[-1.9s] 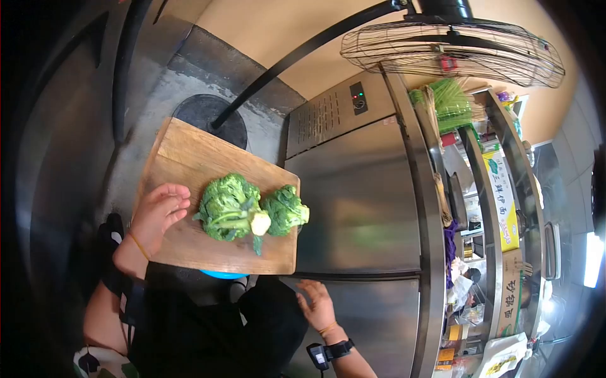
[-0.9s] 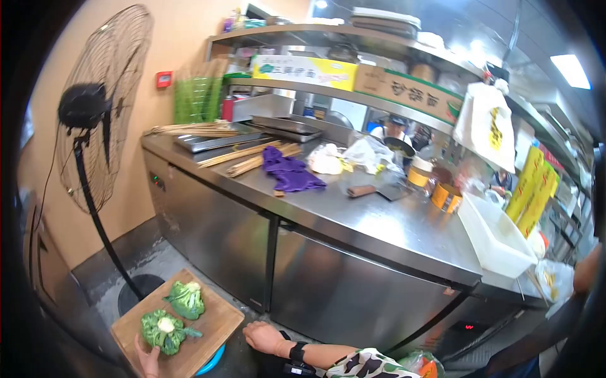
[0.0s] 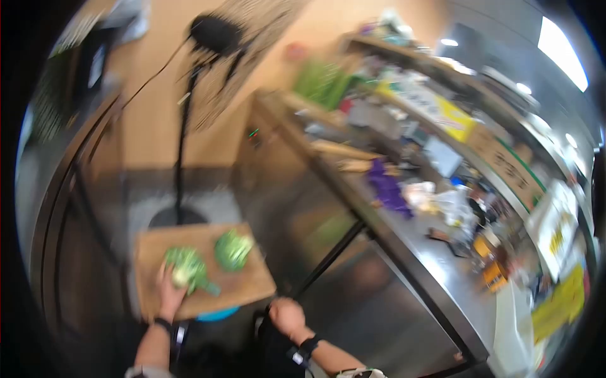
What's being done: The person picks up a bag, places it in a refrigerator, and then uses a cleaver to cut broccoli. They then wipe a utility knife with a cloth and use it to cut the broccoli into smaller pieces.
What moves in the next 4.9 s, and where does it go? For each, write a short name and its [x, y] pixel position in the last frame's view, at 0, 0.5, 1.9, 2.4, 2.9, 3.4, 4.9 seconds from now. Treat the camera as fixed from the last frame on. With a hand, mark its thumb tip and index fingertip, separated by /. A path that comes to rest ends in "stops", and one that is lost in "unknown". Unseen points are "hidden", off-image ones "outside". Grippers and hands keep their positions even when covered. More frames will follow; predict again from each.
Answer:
green utility knife: hidden hidden hidden hidden [363, 77] [233, 181] hidden
small filled white plastic bag with yellow print: [420, 197] [420, 197] [420, 197] [420, 197] [420, 197] [420, 197] [445, 271]

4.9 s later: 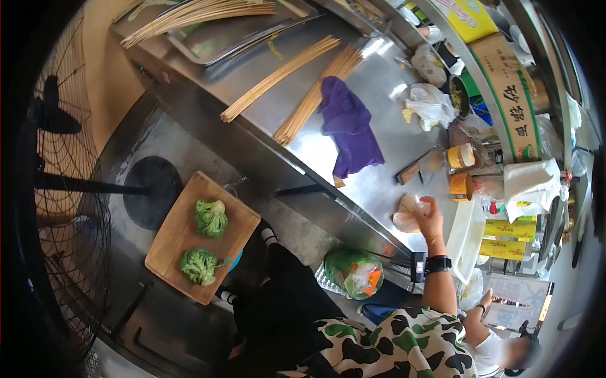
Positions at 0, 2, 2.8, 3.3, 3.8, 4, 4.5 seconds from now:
green utility knife: hidden hidden [204, 320] [237, 302] [227, 301] [222, 301] [230, 298]
small filled white plastic bag with yellow print: [410, 214] [428, 184] [412, 184] [252, 298] [239, 287] [233, 288] [239, 282]
stainless steel refrigerator door: hidden [341, 226] [341, 226] [341, 226] [326, 236] [321, 234] [321, 289]

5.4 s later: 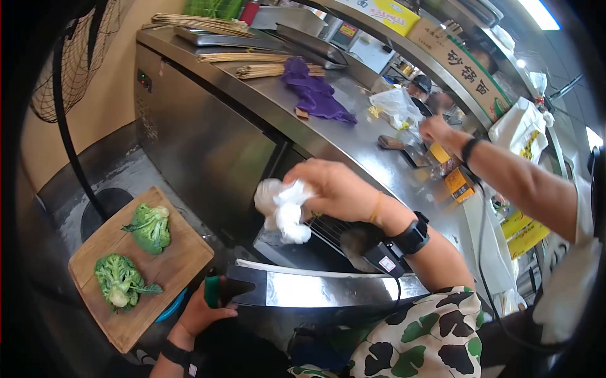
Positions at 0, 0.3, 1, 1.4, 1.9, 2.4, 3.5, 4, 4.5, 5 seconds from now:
large broccoli head: [118, 281] [118, 281] [118, 281] [118, 281] [118, 281] [118, 277] [111, 299] [124, 291] [106, 291] [107, 297]
green utility knife: [212, 289] [211, 289] [171, 306] [116, 337] [133, 302] [167, 279] [446, 195] hidden hidden hidden
small filled white plastic bag with yellow print: [284, 208] [309, 222] hidden hidden hidden hidden hidden hidden hidden hidden
stainless steel refrigerator door: [327, 312] [325, 311] [301, 268] [317, 246] stops
cleaver with wooden handle: [405, 150] [405, 150] [405, 150] [405, 150] [405, 150] [405, 150] hidden hidden [429, 126] [138, 278]
left hand: [237, 315]/[225, 280] [236, 316]/[223, 281] [177, 303]/[179, 295] [103, 326]/[113, 325] [128, 310]/[130, 296] [128, 304]/[110, 286] [133, 315]/[125, 297] [122, 311]/[97, 292] [102, 305]/[76, 303] [103, 299]/[85, 304]
right hand: [307, 204]/[287, 185] [325, 219]/[305, 203] [274, 296]/[271, 285] [243, 237]/[243, 229] [139, 324]/[130, 301] [165, 287]/[165, 291] [377, 130]/[385, 134] [396, 147]/[403, 148] [465, 182]/[443, 164] [175, 305]/[172, 306]

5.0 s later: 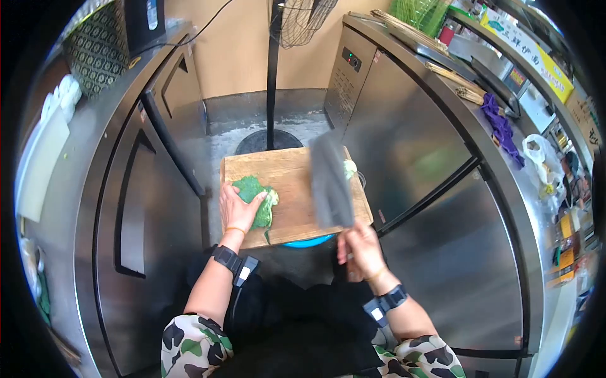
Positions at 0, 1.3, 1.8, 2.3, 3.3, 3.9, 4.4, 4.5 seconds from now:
large broccoli head: [254, 200] [254, 202] [254, 203] [256, 203] [256, 202] [234, 208] [252, 153] [258, 162]
cleaver with wooden handle: [333, 192] [284, 199] [274, 195] [269, 194] [273, 193] [297, 173] [324, 166] [324, 166]
left hand: [261, 196]/[236, 189] [259, 193]/[248, 172] [257, 191]/[248, 173] [256, 193]/[248, 174] [254, 194]/[245, 176] [235, 203]/[216, 190] [254, 165]/[260, 136] [257, 174]/[271, 147]
right hand: [347, 229]/[344, 229] [300, 220]/[306, 224] [291, 214]/[296, 215] [283, 210]/[289, 212] [286, 214]/[290, 205] [301, 192]/[302, 190] [324, 187]/[326, 182] [324, 186]/[326, 181]

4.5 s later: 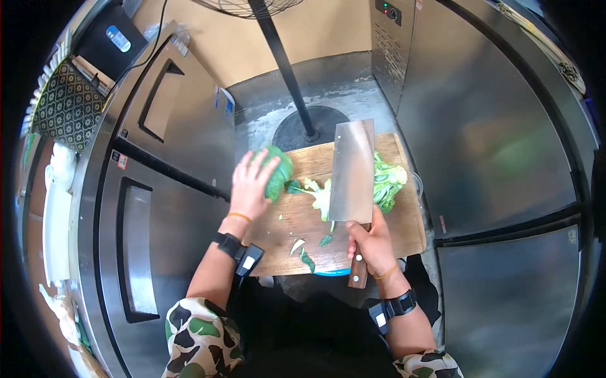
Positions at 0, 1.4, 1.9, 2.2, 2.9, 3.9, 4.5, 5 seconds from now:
large broccoli head: [273, 173] [267, 186] [267, 186] [267, 186] [267, 186] [266, 188] [275, 181] [224, 187]
broccoli stalk piece with leaves: [319, 196] [326, 209] [289, 242] [282, 274] outside hidden hidden hidden
bunch of broccoli leaf scraps: [306, 254] [306, 254] [306, 254] [306, 254] [306, 254] [294, 261] [304, 246] [313, 234]
left hand: [268, 195]/[278, 160] [329, 230]/[327, 200] [243, 257]/[269, 245] [235, 292]/[265, 288] [276, 299]/[304, 291] [255, 226]/[234, 191] [261, 203]/[243, 173] [203, 202]/[215, 192]

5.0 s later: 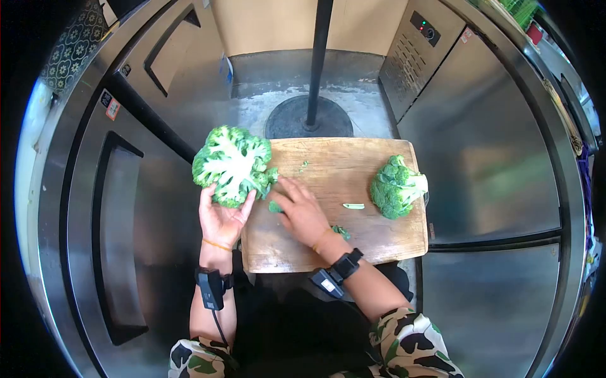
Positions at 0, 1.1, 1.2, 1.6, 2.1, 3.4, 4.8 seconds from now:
large broccoli head: [232, 165] [247, 173] [246, 172] [241, 170] [246, 164] [255, 170] [267, 169]
bunch of broccoli leaf scraps: [341, 232] [325, 232] [324, 231] [383, 284] [455, 344] hidden hidden
small round broccoli floret: [276, 206] [307, 179] [307, 179] [307, 179] [307, 179] [318, 181] [345, 188]
left hand: [214, 182]/[228, 171] [225, 182]/[237, 178] [224, 182]/[236, 177] [221, 182]/[232, 176] [235, 181]/[252, 182] [226, 185]/[241, 177] [251, 178]/[258, 177]
right hand: [284, 213]/[277, 197] [338, 245]/[335, 213] [336, 240]/[332, 216] [307, 221]/[298, 211] [451, 340]/[450, 336] [320, 196]/[317, 175] [444, 331]/[442, 328]

